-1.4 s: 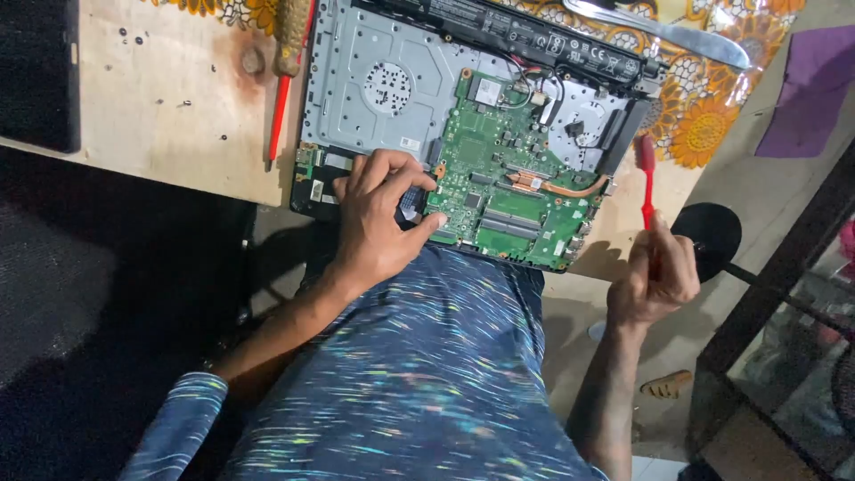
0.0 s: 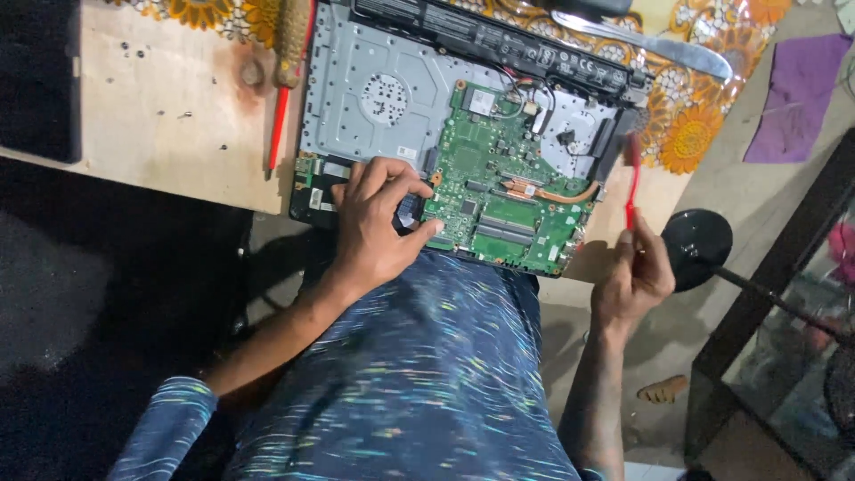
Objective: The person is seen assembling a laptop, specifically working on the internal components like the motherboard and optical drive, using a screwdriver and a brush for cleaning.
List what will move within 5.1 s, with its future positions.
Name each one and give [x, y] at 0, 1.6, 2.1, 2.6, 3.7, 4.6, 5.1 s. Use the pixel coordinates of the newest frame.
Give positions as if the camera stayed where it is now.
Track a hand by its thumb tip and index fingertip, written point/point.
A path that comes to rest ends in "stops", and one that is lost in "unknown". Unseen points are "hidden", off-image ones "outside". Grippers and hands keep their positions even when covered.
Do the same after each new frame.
red toothbrush: [632, 198] [683, 106] [683, 117] [675, 123] [655, 133] stops
red screwdriver with tan grip: [286, 75] [286, 75] [286, 75] [294, 67] [530, 222] [256, 77] [224, 65]
right hand: [625, 229]/[638, 212] [658, 165]/[674, 137] [660, 180]/[680, 138] [656, 169]/[680, 143] [560, 217]/[572, 176] [664, 227]/[682, 216] [648, 224]/[659, 218]

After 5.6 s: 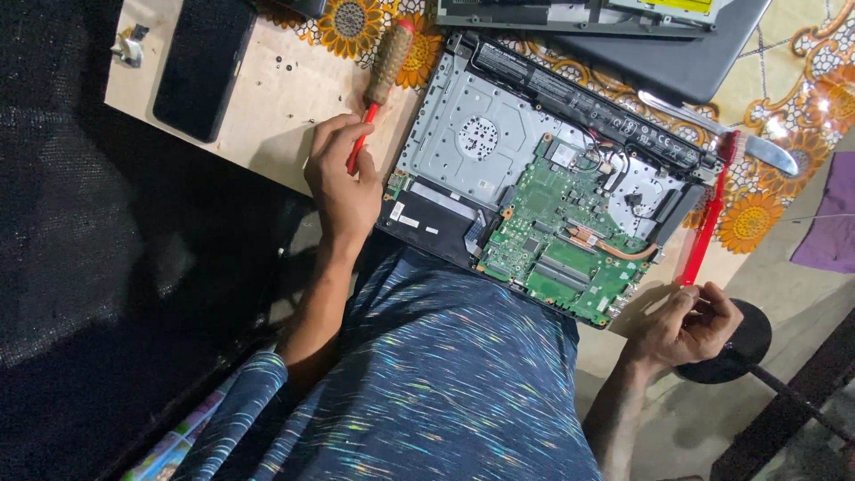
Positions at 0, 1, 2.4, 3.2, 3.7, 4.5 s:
red screwdriver with tan grip: [375, 98] [380, 93] [378, 92] [406, 82] stops
left hand: [361, 159]/[371, 128] [363, 154]/[376, 125] [366, 143]/[375, 109] [708, 169]/[735, 145] [721, 171]/[731, 161] [713, 175]/[720, 160]
right hand: [695, 293]/[704, 289] [688, 294]/[699, 291] [675, 283]/[695, 282] [696, 286]/[716, 282] [711, 260]/[735, 248] [693, 214]/[725, 189]

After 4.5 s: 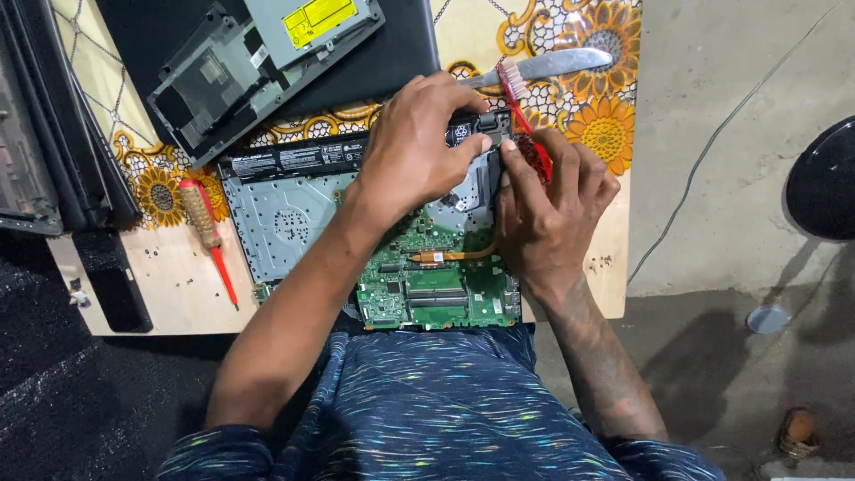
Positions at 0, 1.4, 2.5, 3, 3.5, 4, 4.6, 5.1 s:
left hand: [478, 137]/[475, 116] [455, 126]/[462, 116] [442, 135]/[448, 112] [451, 128]/[445, 105] [448, 132]/[449, 113] [477, 120]/[488, 103] [210, 265]/[196, 265] [204, 286]/[199, 278]
right hand: [503, 178]/[504, 139] [497, 182]/[492, 144] [484, 183]/[463, 153] [480, 188]/[471, 148] [472, 190]/[465, 150] [457, 199]/[463, 168] [440, 228]/[441, 212] [424, 254]/[419, 240]

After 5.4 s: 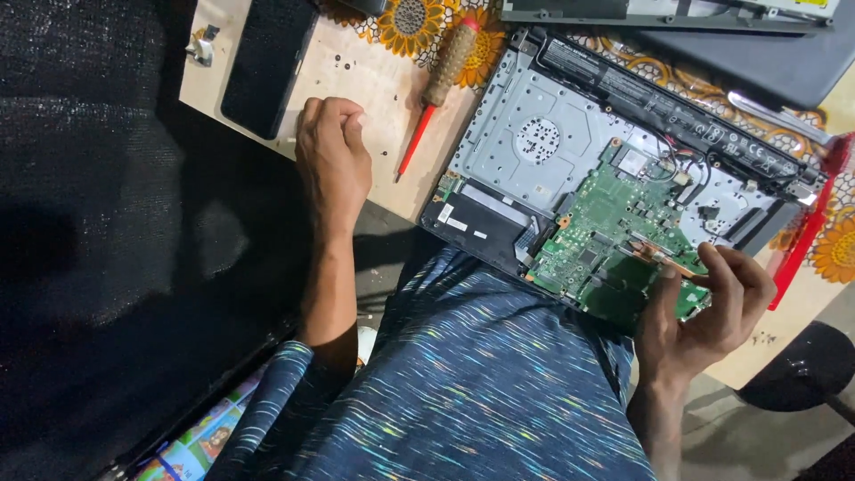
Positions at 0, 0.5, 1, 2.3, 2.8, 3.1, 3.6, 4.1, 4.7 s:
red screwdriver with tan grip: [434, 99] [440, 82] [439, 64] [735, 338] [742, 344] [739, 343] [762, 332] [818, 333] outside
left hand: [357, 126]/[360, 118] [454, 106]/[454, 100] [456, 88]/[461, 82] [591, 238]/[602, 213] [594, 247]/[604, 231] [599, 244]/[608, 227] [631, 233]/[644, 218] [693, 244]/[709, 228] [769, 222]/[788, 218]
right hand: [676, 260]/[700, 247] [666, 265]/[693, 247] [653, 265]/[681, 244] [788, 410]/outside [787, 408]/outside [754, 384]/outside [781, 374]/outside [819, 370]/outside outside

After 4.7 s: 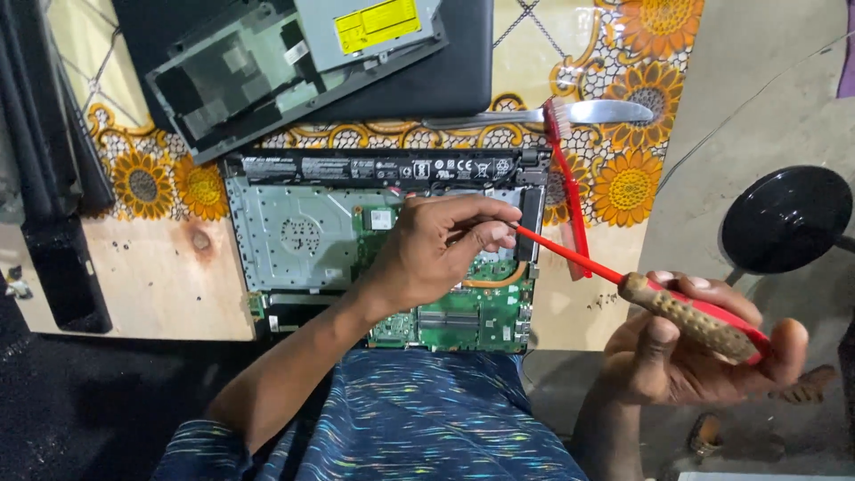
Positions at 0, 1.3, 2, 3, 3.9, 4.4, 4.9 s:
red screwdriver with tan grip: [633, 286] [614, 167] [600, 176] [563, 217] [533, 246] [570, 247] [551, 243]
left hand: [497, 233]/[515, 218] [537, 168]/[548, 169] [530, 177]/[535, 172] [511, 166]/[524, 154] [532, 143]/[535, 141] [519, 142]/[535, 142] [526, 141]/[537, 141]
right hand: [669, 315]/[794, 331] [612, 236]/[669, 185] [630, 202]/[649, 182] [620, 228]/[629, 259] [574, 232]/[608, 290] [655, 249]/[657, 274] [645, 263]/[650, 296]

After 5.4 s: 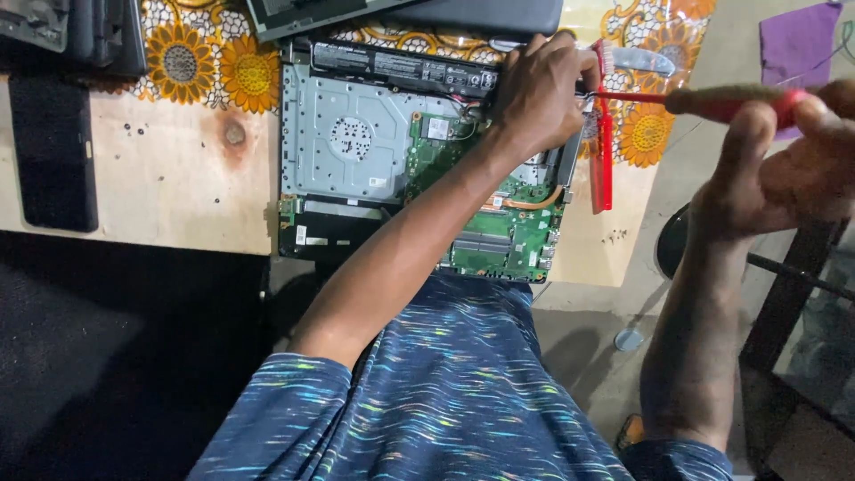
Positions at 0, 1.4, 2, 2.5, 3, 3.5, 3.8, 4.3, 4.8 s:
red screwdriver with tan grip: [687, 102] [670, 103] [660, 109] [659, 103] [662, 98] [673, 107] [668, 100] [667, 96] [664, 93]
left hand: [560, 92]/[583, 93] [555, 86]/[581, 77] stops
right hand: [769, 101]/[799, 110] [762, 94]/[784, 94] [752, 97]/[750, 103] [753, 98]/[764, 98] [757, 79]/[772, 105] [764, 92]/[792, 101] [752, 80]/[777, 107] [760, 82]/[773, 103] [739, 61]/[763, 97]

